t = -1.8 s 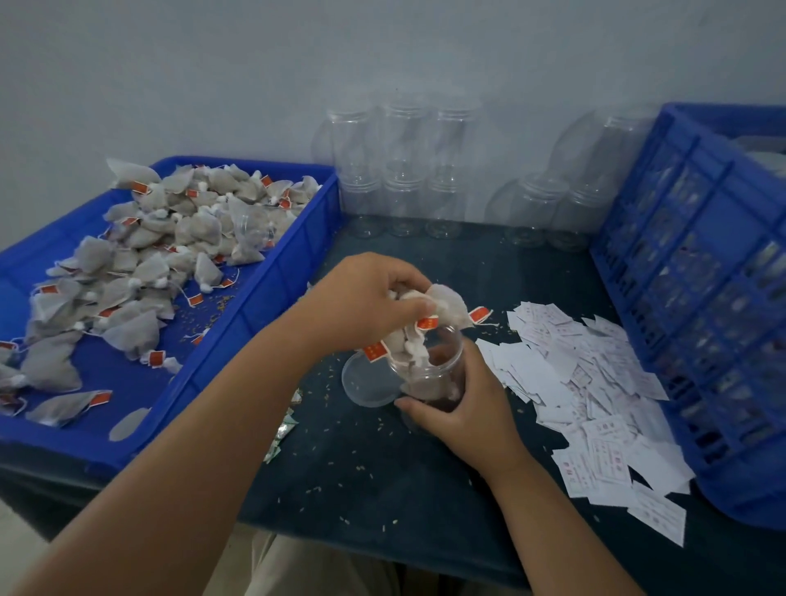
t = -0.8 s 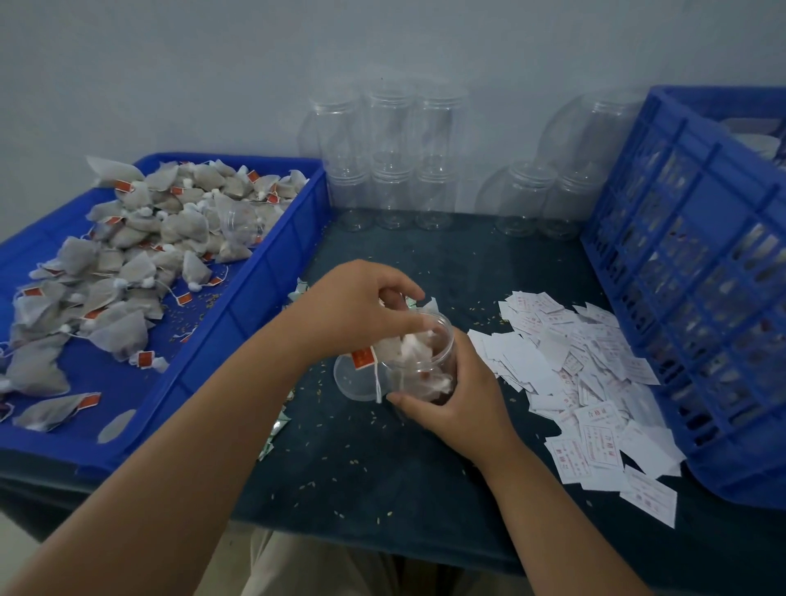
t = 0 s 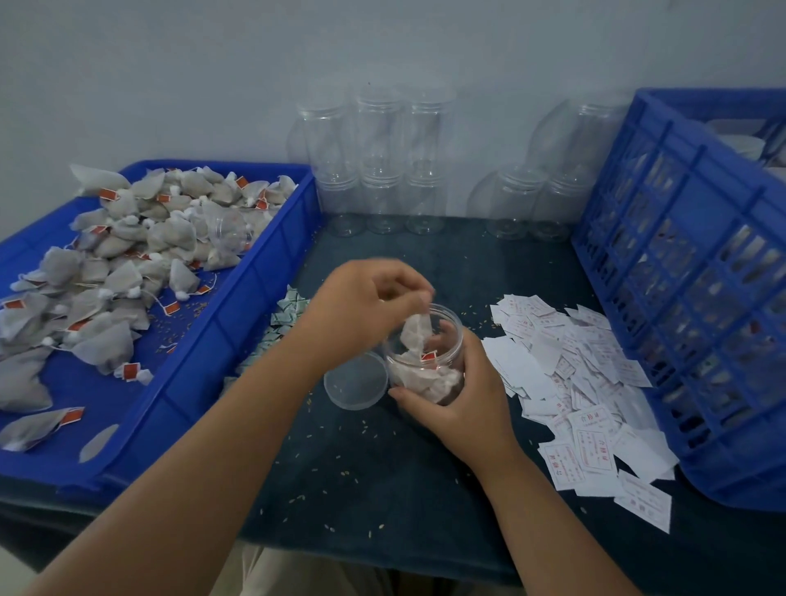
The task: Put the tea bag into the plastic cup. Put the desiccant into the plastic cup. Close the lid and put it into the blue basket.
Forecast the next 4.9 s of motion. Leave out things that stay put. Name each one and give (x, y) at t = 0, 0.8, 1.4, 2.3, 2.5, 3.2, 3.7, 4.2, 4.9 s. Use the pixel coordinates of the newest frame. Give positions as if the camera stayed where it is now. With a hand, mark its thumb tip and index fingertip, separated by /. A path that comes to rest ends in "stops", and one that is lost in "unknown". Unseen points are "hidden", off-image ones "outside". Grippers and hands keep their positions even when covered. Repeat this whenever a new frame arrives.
clear plastic cup: (425, 356) (437, 345) (438, 346) (446, 340) (446, 346) (475, 337) (452, 345) (443, 348) (429, 368)
translucent round lid: (356, 380) (356, 380) (356, 380) (356, 380) (356, 380) hidden hidden (367, 366) (416, 336)
bunch of red-tagged tea bags: (416, 338) (403, 254) (441, 364) (450, 357) (450, 363) (477, 353) (463, 364) (447, 367) (433, 381)
green desiccant packet: (414, 307) (414, 307) (414, 307) (442, 272) hidden hidden hidden hidden hidden
white paper slip: hidden (402, 368) (402, 368) (402, 368) (402, 368) (405, 343) (421, 345) (441, 348) (410, 351)
left hand: (423, 297)/(429, 297) (414, 239)/(391, 232) (391, 245)/(415, 286) (435, 259)/(432, 266) (436, 313)/(440, 313) (416, 344)/(400, 347) (459, 339)/(461, 360) (389, 383)/(357, 345) (453, 370)/(445, 293)
right hand: (392, 390)/(431, 322) (403, 375)/(448, 312) (405, 378)/(449, 317) (411, 364)/(455, 312) (411, 375)/(458, 314) (436, 358)/(496, 303) (422, 373)/(463, 314) (411, 381)/(456, 314) (399, 395)/(429, 324)

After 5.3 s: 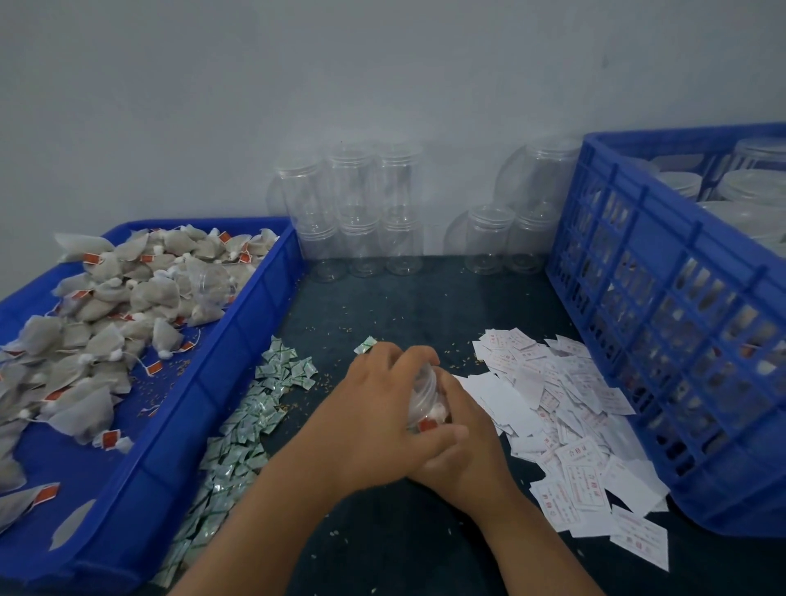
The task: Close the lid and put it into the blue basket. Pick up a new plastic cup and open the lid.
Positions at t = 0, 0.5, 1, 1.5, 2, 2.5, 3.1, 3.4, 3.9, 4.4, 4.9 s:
clear plastic cup: (426, 407) (432, 418) (418, 421) (420, 422) (414, 417) (403, 449) outside outside (701, 156) (690, 170) hidden
translucent round lid: (415, 385) (428, 399) (413, 405) (405, 384) (402, 388) (401, 412) outside outside (710, 121) hidden hidden
bunch of red-tagged tea bags: (430, 418) (432, 421) (431, 430) (430, 440) (426, 442) (399, 486) (761, 275) outside (693, 165) hidden hidden
white paper slip: hidden hidden hidden hidden (396, 393) (391, 415) hidden hidden hidden hidden hidden
left hand: (461, 428)/(441, 356) (479, 419)/(462, 388) (468, 414)/(423, 414) (442, 383)/(430, 359) (447, 408)/(408, 345) (446, 428)/(414, 349) (570, 339)/(568, 350) outside (753, 312)/outside (749, 334)/outside (565, 345)/(565, 325)
right hand: (397, 434)/(410, 376) (404, 446)/(410, 384) (385, 465)/(384, 406) (390, 455)/(398, 397) (385, 448)/(388, 381) (388, 460)/(378, 390) outside outside (671, 144)/(732, 104) (661, 140)/(702, 110) (487, 254)/(485, 240)

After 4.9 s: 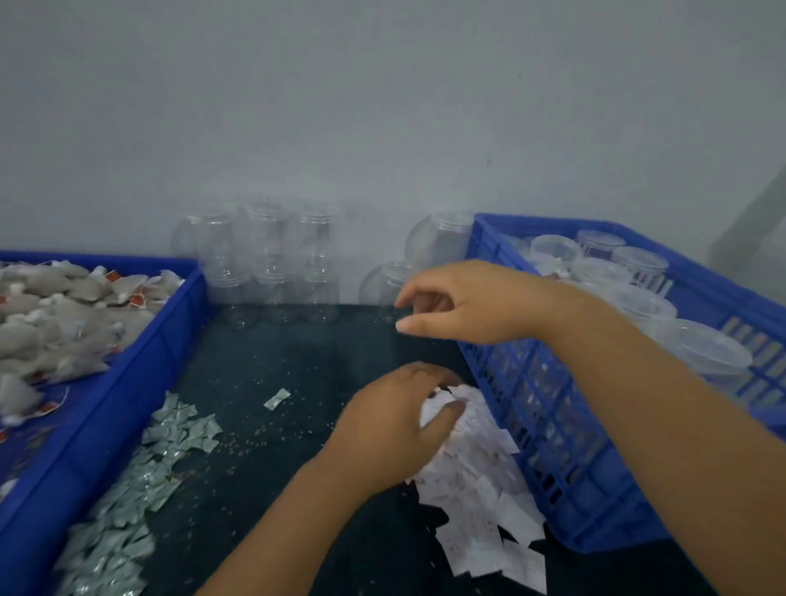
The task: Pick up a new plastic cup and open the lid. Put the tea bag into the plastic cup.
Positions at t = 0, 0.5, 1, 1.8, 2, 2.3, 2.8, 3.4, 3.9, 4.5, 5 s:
clear plastic cup: (395, 292) (395, 292) (385, 296) (315, 464) (312, 462) (333, 466) (327, 481) (334, 450) (316, 468) (313, 473) (308, 469)
translucent round lid: (399, 270) (399, 270) (383, 276) (319, 432) (311, 432) (317, 443) (297, 460) (263, 487) (246, 498) stops
left hand: (460, 403)/(460, 383) (320, 431)/(303, 459) (319, 432)/(301, 452) (267, 409)/(298, 432) (266, 389)/(302, 421) (355, 470)/(364, 407) (343, 466)/(299, 425) (253, 462)/(263, 445) (206, 406)/(201, 400) (39, 369)/outside (39, 409)/(24, 412)
right hand: (396, 323)/(395, 308) (367, 341)/(388, 292) (373, 294)/(387, 277) (267, 506)/(350, 390) (276, 518)/(312, 431) (294, 512)/(324, 432) (282, 521)/(319, 436) (294, 504)/(345, 420) (281, 531)/(318, 437) (270, 554)/(300, 454) (282, 530)/(299, 445)

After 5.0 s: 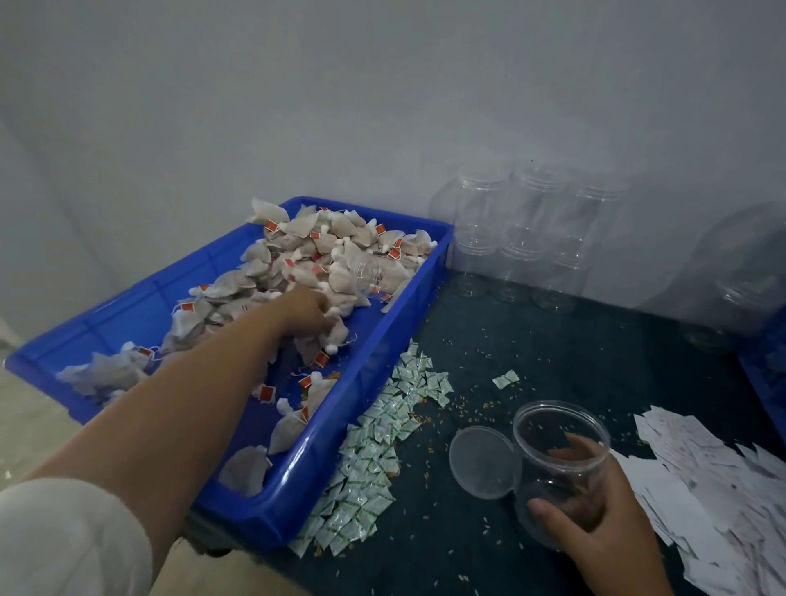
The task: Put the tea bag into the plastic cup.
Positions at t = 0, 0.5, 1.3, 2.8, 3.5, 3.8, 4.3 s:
clear plastic cup: (559, 471) (567, 476) (567, 479) (556, 483) (570, 483) (581, 484) (573, 484)
red-tagged tea bag: (329, 332) (350, 314) (555, 501) (547, 506) (559, 517) hidden hidden
bunch of red-tagged tea bags: hidden hidden hidden (549, 335) (564, 422) (584, 482) (575, 493)
left hand: (333, 323)/(323, 321) (358, 316)/(348, 317) (506, 312)/(524, 324) (548, 283)/(563, 312) (610, 415)/(550, 405) (610, 401)/(588, 428) (399, 319)/(413, 327)
right hand: (519, 518)/(557, 443) (528, 507)/(564, 447) (533, 524)/(568, 449) (518, 521)/(557, 445) (531, 509)/(573, 446) (541, 510)/(584, 454) (537, 528)/(581, 459)

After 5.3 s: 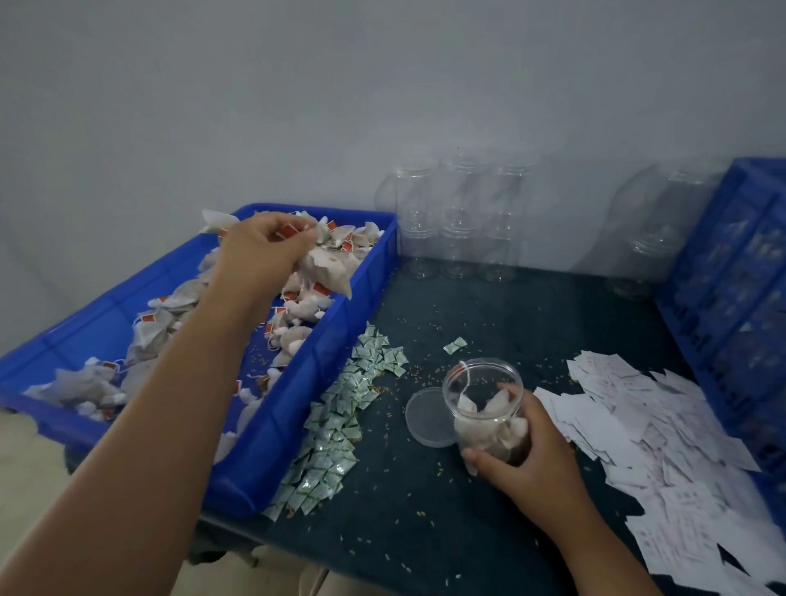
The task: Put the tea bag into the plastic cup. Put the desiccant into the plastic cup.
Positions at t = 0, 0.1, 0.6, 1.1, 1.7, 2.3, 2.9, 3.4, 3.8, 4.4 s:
clear plastic cup: (486, 413) (485, 412) (492, 419) (486, 419) (488, 414) (494, 407) (500, 399) (522, 400) (624, 381) (583, 381)
bunch of red-tagged tea bags: (489, 421) (488, 422) (490, 438) hidden hidden hidden hidden hidden hidden hidden
bunch of red-tagged tea bags: (325, 261) (363, 278) (493, 392) (493, 428) (486, 413) (496, 415) (501, 405) (521, 406) (620, 385) (582, 389)
green desiccant packet: (456, 345) (456, 345) (456, 345) (456, 345) (456, 345) (456, 345) (457, 329) hidden hidden hidden
white paper slip: hidden hidden hidden hidden hidden hidden hidden hidden (528, 412) (492, 372)
left hand: (314, 228)/(314, 226) (355, 235)/(357, 233) (479, 362)/(492, 357) (493, 433)/(496, 417) (483, 360)/(493, 367) (425, 324)/(433, 335) (459, 327)/(455, 326) (500, 345)/(507, 348) (531, 425)/(521, 408) (480, 369)/(489, 361)
right hand: (462, 462)/(485, 394) (461, 460)/(484, 394) (463, 454)/(492, 393) (456, 458)/(482, 394) (463, 449)/(492, 387) (466, 446)/(502, 384) (471, 437)/(506, 377) (488, 436)/(531, 376) (571, 383)/(642, 369) (545, 403)/(601, 362)

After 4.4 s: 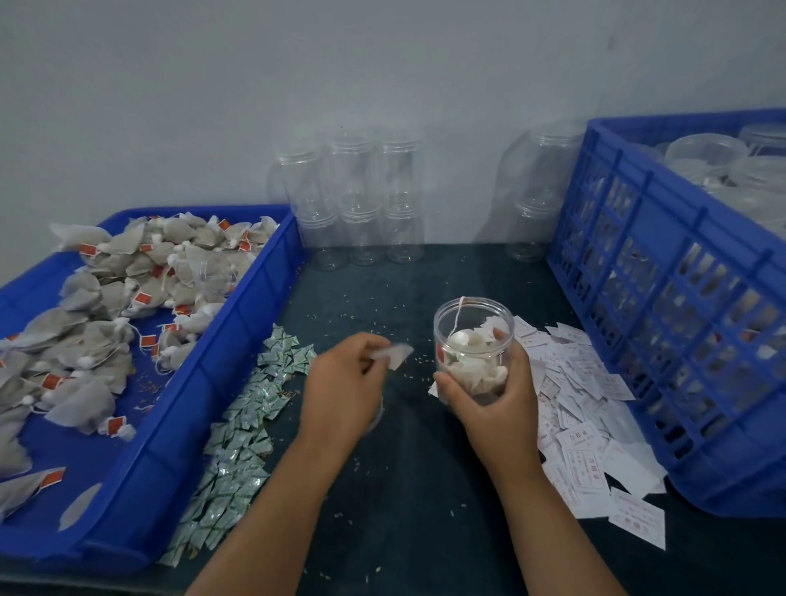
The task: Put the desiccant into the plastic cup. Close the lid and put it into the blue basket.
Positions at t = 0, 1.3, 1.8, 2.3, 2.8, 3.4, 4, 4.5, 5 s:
clear plastic cup: (473, 349) (420, 387) (405, 389) (410, 395) (419, 402) (421, 415) (420, 415) (413, 412) (408, 432)
translucent round lid: (373, 415) (347, 362) (330, 342) (394, 365) (414, 375) (410, 372) (408, 375) (401, 373) (399, 379)
bunch of red-tagged tea bags: (473, 356) (425, 400) (414, 403) (417, 414) (420, 421) (423, 429) (422, 428) (421, 427) (415, 434)
white paper slip: (393, 355) (416, 369) (406, 375) (396, 377) hidden hidden hidden (398, 384) (394, 391)
left hand: (382, 354)/(389, 344) (354, 358)/(353, 343) (335, 316)/(349, 303) (434, 383)/(416, 324) (458, 406)/(446, 355) (450, 362)/(433, 364) (450, 364)/(429, 357) (431, 379)/(428, 340) (428, 395)/(429, 353)
right hand: (438, 378)/(489, 327) (399, 420)/(423, 355) (386, 431)/(414, 360) (380, 432)/(408, 367) (397, 431)/(407, 374) (377, 447)/(395, 391) (380, 446)/(397, 387) (382, 447)/(396, 388) (384, 450)/(394, 394)

